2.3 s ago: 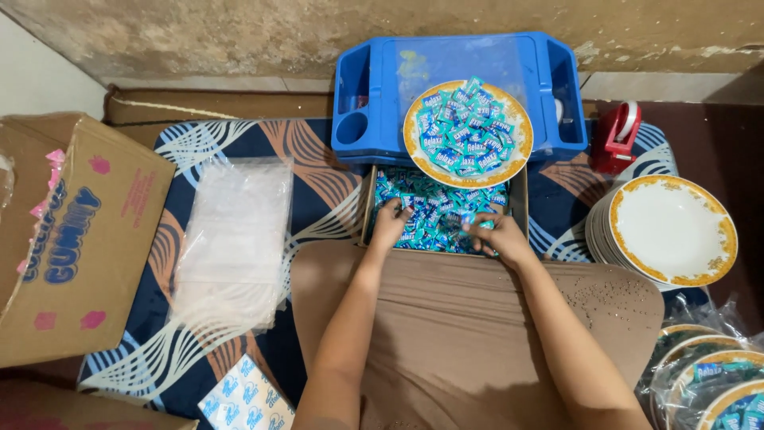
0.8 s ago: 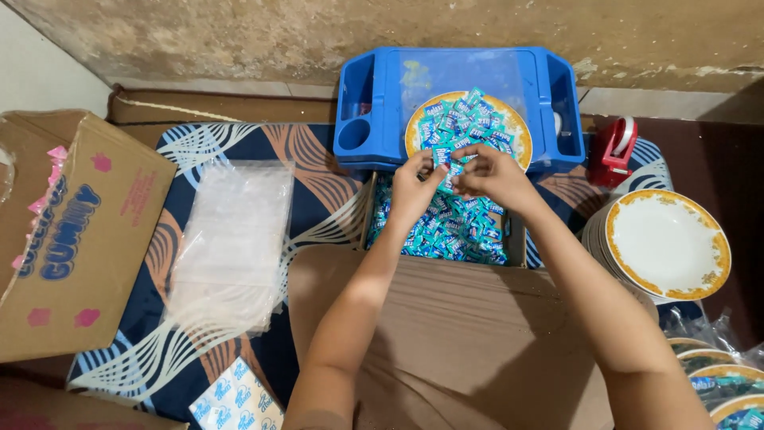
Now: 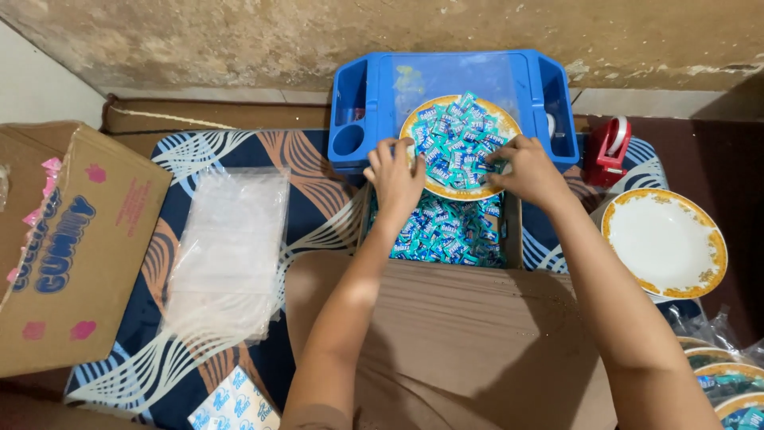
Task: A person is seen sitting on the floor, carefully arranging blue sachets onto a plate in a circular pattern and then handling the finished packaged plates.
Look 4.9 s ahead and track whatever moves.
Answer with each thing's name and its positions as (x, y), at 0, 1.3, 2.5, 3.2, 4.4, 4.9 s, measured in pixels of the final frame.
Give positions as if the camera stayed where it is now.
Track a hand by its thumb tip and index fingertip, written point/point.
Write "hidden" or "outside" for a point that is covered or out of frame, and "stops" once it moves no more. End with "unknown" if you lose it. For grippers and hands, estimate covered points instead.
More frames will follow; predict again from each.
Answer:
blue and teal candy sachet: hidden hidden (384, 193) (435, 154) hidden hidden
blue and teal candy sachet: hidden hidden (474, 222) (477, 228) (487, 161) (491, 159)
left hand: (422, 160)/(413, 145) (421, 246)/(436, 235) (380, 197)/(375, 184) (438, 159)/(437, 153) (401, 207)/(403, 199) (406, 214)/(407, 206)
right hand: (491, 178)/(492, 163) (453, 259)/(449, 240) (475, 222)/(473, 224) (472, 227)/(472, 227) (493, 173)/(484, 157) (500, 175)/(488, 154)

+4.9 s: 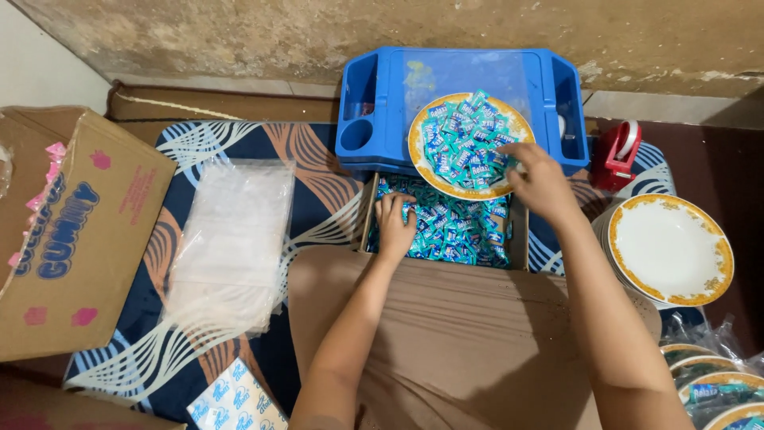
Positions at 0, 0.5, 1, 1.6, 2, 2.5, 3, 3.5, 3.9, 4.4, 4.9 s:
left hand: (413, 212)/(415, 203) (414, 216)/(416, 207) (415, 217)/(418, 208) (416, 218)/(418, 209) (415, 220)/(418, 211) (415, 221)/(417, 214) (417, 224)/(416, 214) (424, 228)/(418, 217) (431, 249)/(434, 231) (417, 219)/(418, 202) (417, 217)/(414, 203)
right hand: (511, 175)/(499, 153) (505, 154)/(498, 148) (458, 176)/(465, 152) (480, 163)/(486, 140) (474, 195)/(480, 177) (468, 185)/(471, 167) (441, 187)/(443, 167) (438, 185)/(443, 162) (466, 251)/(472, 228) (472, 250)/(465, 236) (477, 231)/(481, 211)

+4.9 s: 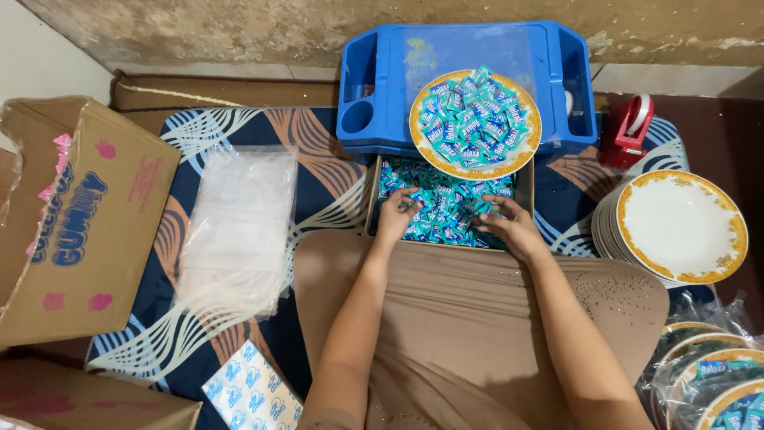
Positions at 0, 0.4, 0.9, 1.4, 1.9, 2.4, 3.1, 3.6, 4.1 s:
blue and teal candy sachet: (408, 203) (405, 189) (453, 151) (449, 131) hidden hidden hidden hidden hidden
blue and teal candy sachet: (487, 213) (482, 216) (488, 217) (495, 214) (516, 205) (515, 144) hidden hidden hidden
left hand: (420, 204)/(416, 190) (403, 191)/(404, 184) (453, 147)/(457, 150) (446, 132)/(454, 124) (460, 151)/(461, 133) (444, 136)/(446, 120) (451, 230)/(450, 198) (437, 224)/(442, 217) (411, 194)/(413, 185)
right hand: (480, 217)/(484, 196) (489, 216)/(487, 200) (489, 211)/(491, 207) (488, 210)/(490, 209) (521, 204)/(522, 202) (519, 150)/(525, 141) (514, 199)/(511, 196) (472, 241)/(464, 223) (483, 216)/(482, 205)

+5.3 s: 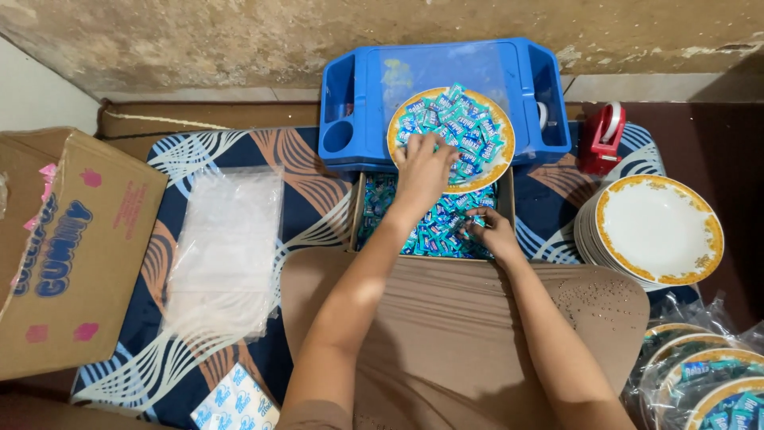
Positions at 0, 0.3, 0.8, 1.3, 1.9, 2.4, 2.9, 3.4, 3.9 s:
blue and teal candy sachet: (474, 222) (480, 219) (511, 205) (488, 161) hidden hidden hidden hidden hidden
blue and teal candy sachet: hidden hidden hidden hidden hidden (400, 214) (403, 183) (433, 146) hidden
left hand: (458, 155)/(452, 156) (416, 160)/(415, 148) (418, 241)/(411, 223) (414, 241)/(413, 233) (405, 217)/(406, 205) (403, 218)/(408, 205) (404, 188)/(405, 176) (439, 157)/(446, 124) (396, 195)/(394, 186)
right hand: (464, 225)/(464, 212) (474, 220)/(472, 210) (521, 204)/(521, 187) (490, 160)/(497, 147) (468, 228)/(472, 208) (459, 243)/(459, 228) (454, 241)/(454, 236) (454, 245)/(454, 239) (464, 235)/(463, 228)

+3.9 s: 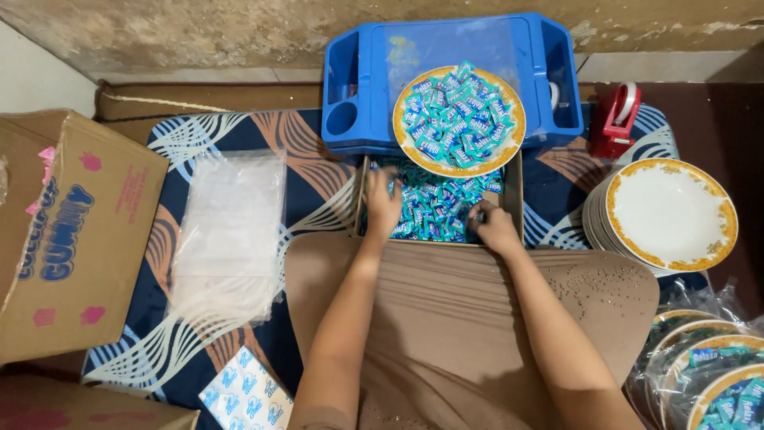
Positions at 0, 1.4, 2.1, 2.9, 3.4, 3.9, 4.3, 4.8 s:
blue and teal candy sachet: (480, 215) (517, 148) (510, 143) hidden hidden hidden hidden hidden
blue and teal candy sachet: hidden hidden (387, 194) (447, 143) hidden hidden hidden hidden
left hand: (400, 182)/(398, 173) (400, 221)/(408, 213) (393, 195)/(394, 182) (454, 144)/(466, 135) (441, 217)/(444, 216) (414, 228)/(423, 219) (414, 230)/(419, 226) (414, 212)/(415, 208)
right hand: (470, 223)/(468, 216) (507, 158)/(505, 138) (514, 143)/(510, 134) (497, 166)/(492, 148) (493, 206)/(486, 198) (487, 192)/(500, 206) (462, 152)/(470, 139) (509, 164)/(502, 164)

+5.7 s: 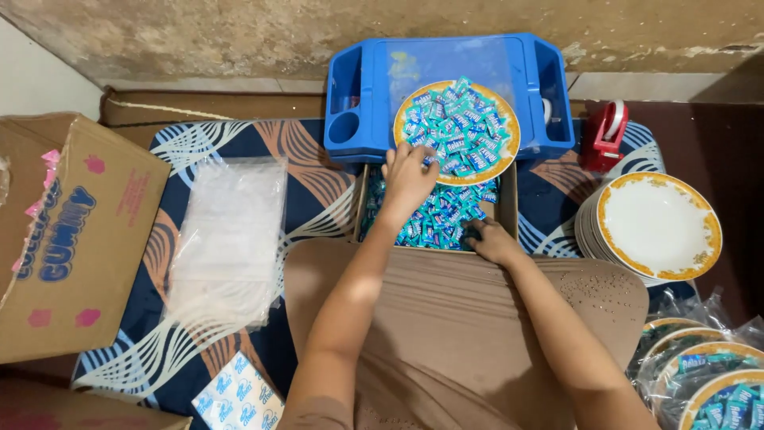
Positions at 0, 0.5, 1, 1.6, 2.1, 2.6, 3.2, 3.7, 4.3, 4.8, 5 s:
blue and teal candy sachet: (429, 160) (447, 136) hidden hidden hidden hidden hidden hidden hidden hidden hidden
blue and teal candy sachet: hidden hidden hidden hidden hidden hidden hidden hidden (481, 214) (564, 151) (509, 135)
left hand: (436, 164)/(433, 158) (438, 151)/(453, 129) (443, 157)/(447, 143) (437, 217)/(441, 212) (422, 233)/(426, 227) (406, 197)/(409, 199) (415, 236)/(419, 224) (419, 219)/(417, 207) (436, 213)/(437, 209) (398, 208)/(400, 204) (397, 192)/(401, 190)
right hand: (466, 241)/(466, 226) (466, 241)/(466, 229) (468, 241)/(468, 229) (462, 240)/(469, 214) (450, 237)/(452, 223) (478, 204)/(478, 201) (474, 210)/(473, 208) (469, 209)/(471, 206) (474, 207)/(477, 206) (515, 162)/(519, 156) (482, 162)/(481, 154)

